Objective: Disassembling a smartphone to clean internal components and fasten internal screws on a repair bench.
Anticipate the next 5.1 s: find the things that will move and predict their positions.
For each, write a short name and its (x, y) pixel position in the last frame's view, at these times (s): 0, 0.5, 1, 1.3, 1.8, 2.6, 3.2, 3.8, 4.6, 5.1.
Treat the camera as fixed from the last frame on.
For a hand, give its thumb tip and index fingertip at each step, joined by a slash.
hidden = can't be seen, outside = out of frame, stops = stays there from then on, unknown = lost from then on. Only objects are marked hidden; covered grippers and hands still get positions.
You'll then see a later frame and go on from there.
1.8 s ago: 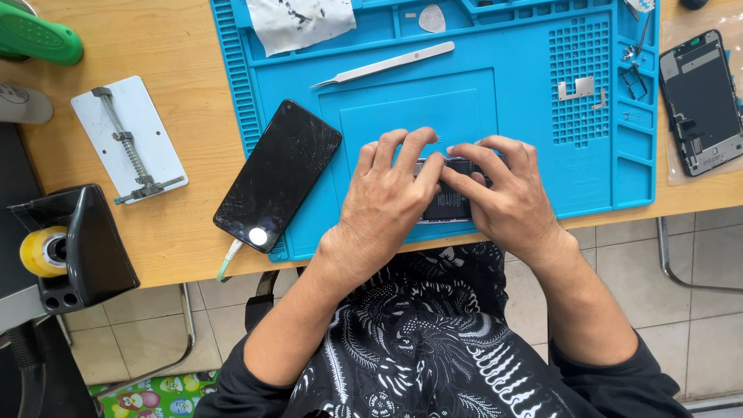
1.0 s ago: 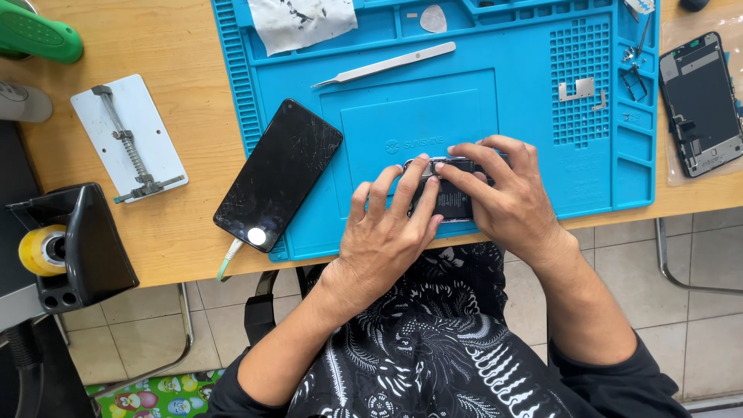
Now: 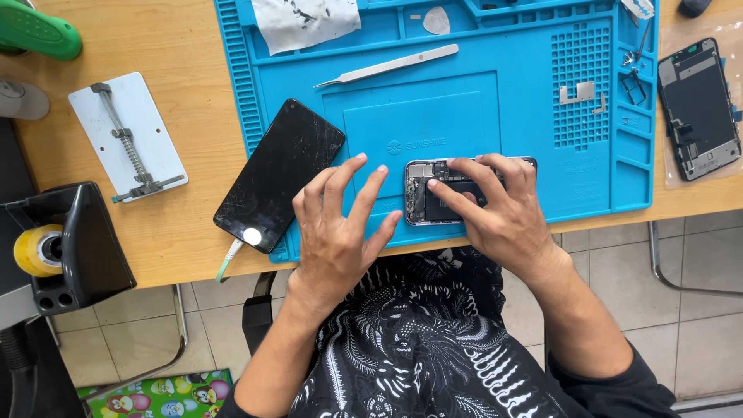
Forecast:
opened purple iPhone body: (469, 190) (466, 190) (468, 189) (466, 190) (469, 190) (471, 195) (471, 195) (471, 195) (476, 202) outside
detached phone display assembly: (699, 109) (699, 109) (699, 109) (699, 109) (699, 109) (702, 107) (708, 104) (718, 103) (707, 110) (707, 110)
left hand: (400, 211)/(387, 169) (405, 231)/(399, 195) (414, 239)/(411, 202) (414, 237)/(409, 202) (414, 237)/(410, 201) (417, 237)/(407, 203) (416, 238)/(407, 200) (414, 237)/(405, 199) (407, 233)/(401, 194) (408, 233)/(398, 201)
right hand: (469, 192)/(432, 185) (484, 189)/(455, 172) (456, 210)/(433, 199) (443, 211)/(422, 203) (482, 207)/(467, 195) (673, 139)/outside (671, 137)/outside (688, 131)/outside (471, 227)/(473, 173) outside

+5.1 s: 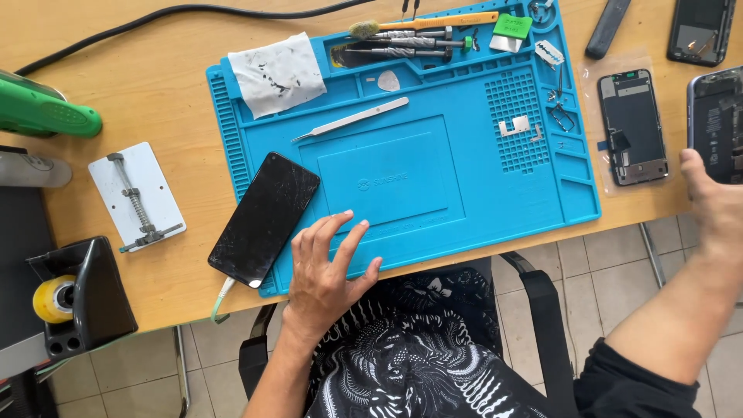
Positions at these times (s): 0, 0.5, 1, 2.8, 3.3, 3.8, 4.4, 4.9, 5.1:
opened purple iPhone body: (722, 125) (702, 130) (673, 133) (673, 133) (673, 133) (673, 133) hidden hidden hidden
black Oppo phone with cracked screen and open back: (265, 219) (265, 219) (265, 219) (265, 219) (265, 219) (259, 212) (270, 223) (214, 361) (225, 359)
mint green charging cable: (219, 301) (219, 301) (219, 301) (219, 301) (219, 301) (219, 301) (219, 301) outside outside
right hand: (680, 149)/(723, 154) (676, 147)/(728, 143) (731, 115)/(727, 87) unknown

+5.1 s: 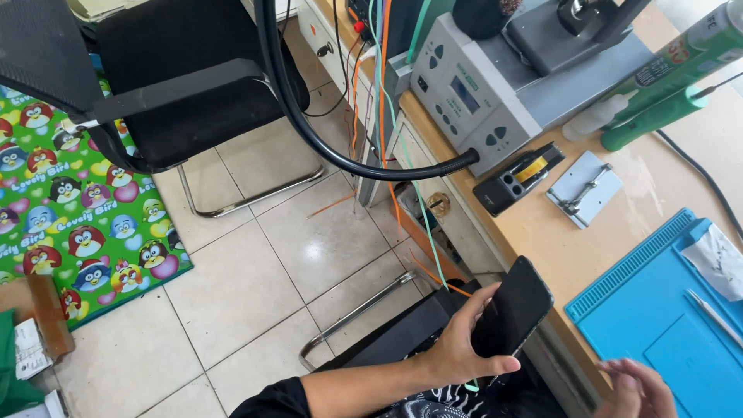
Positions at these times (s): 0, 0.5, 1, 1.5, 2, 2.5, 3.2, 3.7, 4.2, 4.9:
black Oppo phone with cracked screen and open back: (511, 316) (512, 330) (531, 356) (533, 355) (535, 354) (532, 336) (597, 410) outside outside outside
mint green charging cable: (438, 265) (463, 272) (485, 302) (481, 300) (475, 299) (464, 283) (483, 370) outside outside (458, 373)
left hand: (516, 373)/(506, 287) (530, 374)/(514, 295) outside/(535, 325) (559, 416)/(535, 320) (557, 413)/(533, 316) (518, 359)/(524, 308) outside/(607, 401) outside outside outside
right hand: (612, 379)/(620, 366) (539, 358)/(574, 300) (549, 388)/(587, 333) (548, 385)/(586, 331) (547, 388)/(589, 333) (535, 383)/(532, 352) outside/(601, 399) outside/(590, 412) outside outside

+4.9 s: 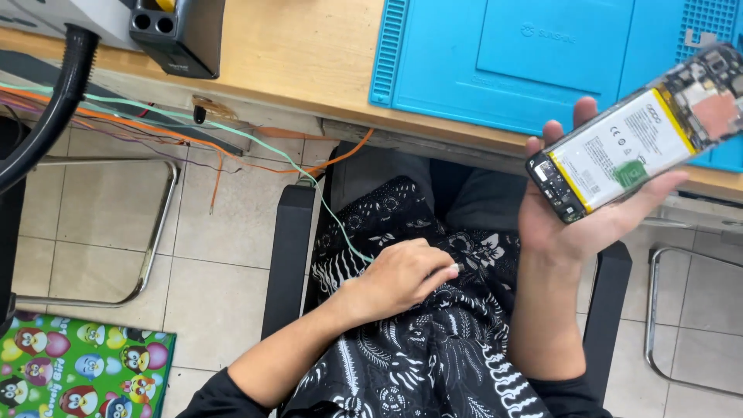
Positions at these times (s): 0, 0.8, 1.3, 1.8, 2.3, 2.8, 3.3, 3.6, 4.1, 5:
black Oppo phone with cracked screen and open back: (637, 134) (529, 62) (527, 62) (532, 67) (539, 59) (534, 66) (524, 67) (525, 64) (539, 51) (521, 76)
mint green charging cable: (346, 238) (398, 182) stops
white phone battery with yellow edges: (621, 149) (544, 68) (542, 68) (544, 75) (549, 66) (542, 72) (536, 72) (540, 72) (554, 105) (543, 119)
left hand: (456, 274)/(453, 267) (487, 97)/(508, 6) (503, 80)/(504, 37) (506, 81)/(500, 40) (507, 79)/(502, 40) (509, 83)/(496, 43) (517, 120)/outside (513, 119)/outside (532, 104)/(528, 98) (545, 116)/(568, 103)
right hand: (674, 180)/(624, 103) (549, 70)/(530, 45) (546, 67)/(543, 46) (665, 1)/outside (599, 54)/(593, 34) (557, 62)/(564, 42) (552, 54)/(555, 55) (576, 37)/(572, 41) (649, 89)/(618, 86) (579, 92)/(563, 80)

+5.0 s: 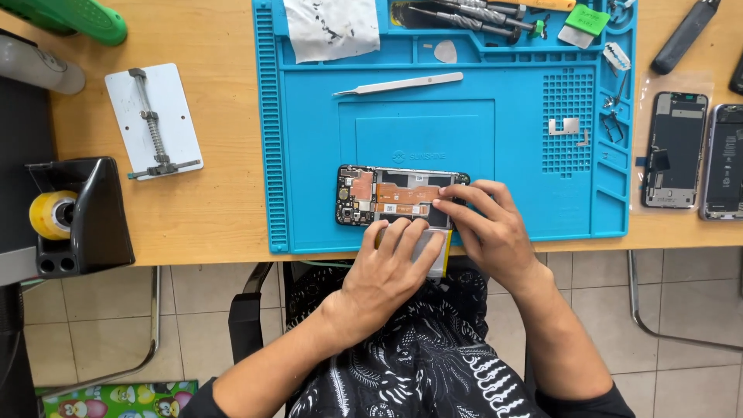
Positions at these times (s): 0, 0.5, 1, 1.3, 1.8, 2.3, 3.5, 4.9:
white phone battery with yellow edges: (418, 251) (425, 254) (254, 204) (237, 205) (243, 207) (212, 211) stops
silver screwdriver with black cap: (469, 23) (469, 23) (469, 23) (469, 23) (472, 18) (563, 73) (567, 193) (496, 195)
left hand: (421, 245)/(436, 236) (425, 246)/(441, 237) (310, 229)/(218, 154) (266, 217)/(215, 157) (233, 204)/(221, 164) (217, 230)/(223, 206) (260, 227)/(264, 194) (361, 201)/(354, 192)
right hand: (453, 209)/(435, 203) (451, 207)/(434, 203) (462, 206)/(453, 192) (526, 62)/(524, 41) (500, 32)/(507, 19) (591, 72)/(583, 70) (550, 184)/(621, 176) (477, 206)/(509, 194)

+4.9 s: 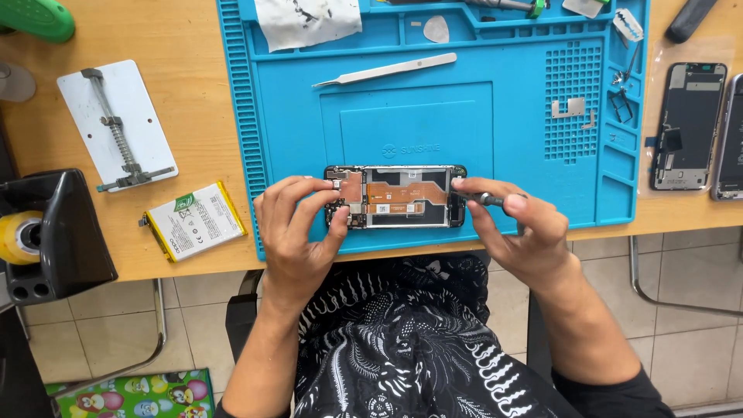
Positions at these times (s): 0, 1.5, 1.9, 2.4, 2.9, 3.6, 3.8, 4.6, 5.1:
silver screwdriver with black cap: (490, 200) (463, 208) (474, 204) (479, 215) (462, 224) (457, 224) (462, 219) (475, 219) (513, 231)
left hand: (346, 208)/(338, 199) (394, 218)/(391, 208) (437, 201)/(432, 202) (388, 192)/(382, 196) (341, 193)/(337, 194) (333, 198)/(324, 201) (322, 200)/(324, 199) (424, 197)/(427, 210) (446, 203)/(439, 212)
right hand: (470, 208)/(504, 198) (489, 211)/(460, 179) (501, 204)/(494, 196) (509, 209)/(502, 208) (492, 220)/(487, 216) (483, 245)/(447, 205) (499, 232)/(440, 179) (505, 216)/(483, 206) (545, 230)/(530, 228)

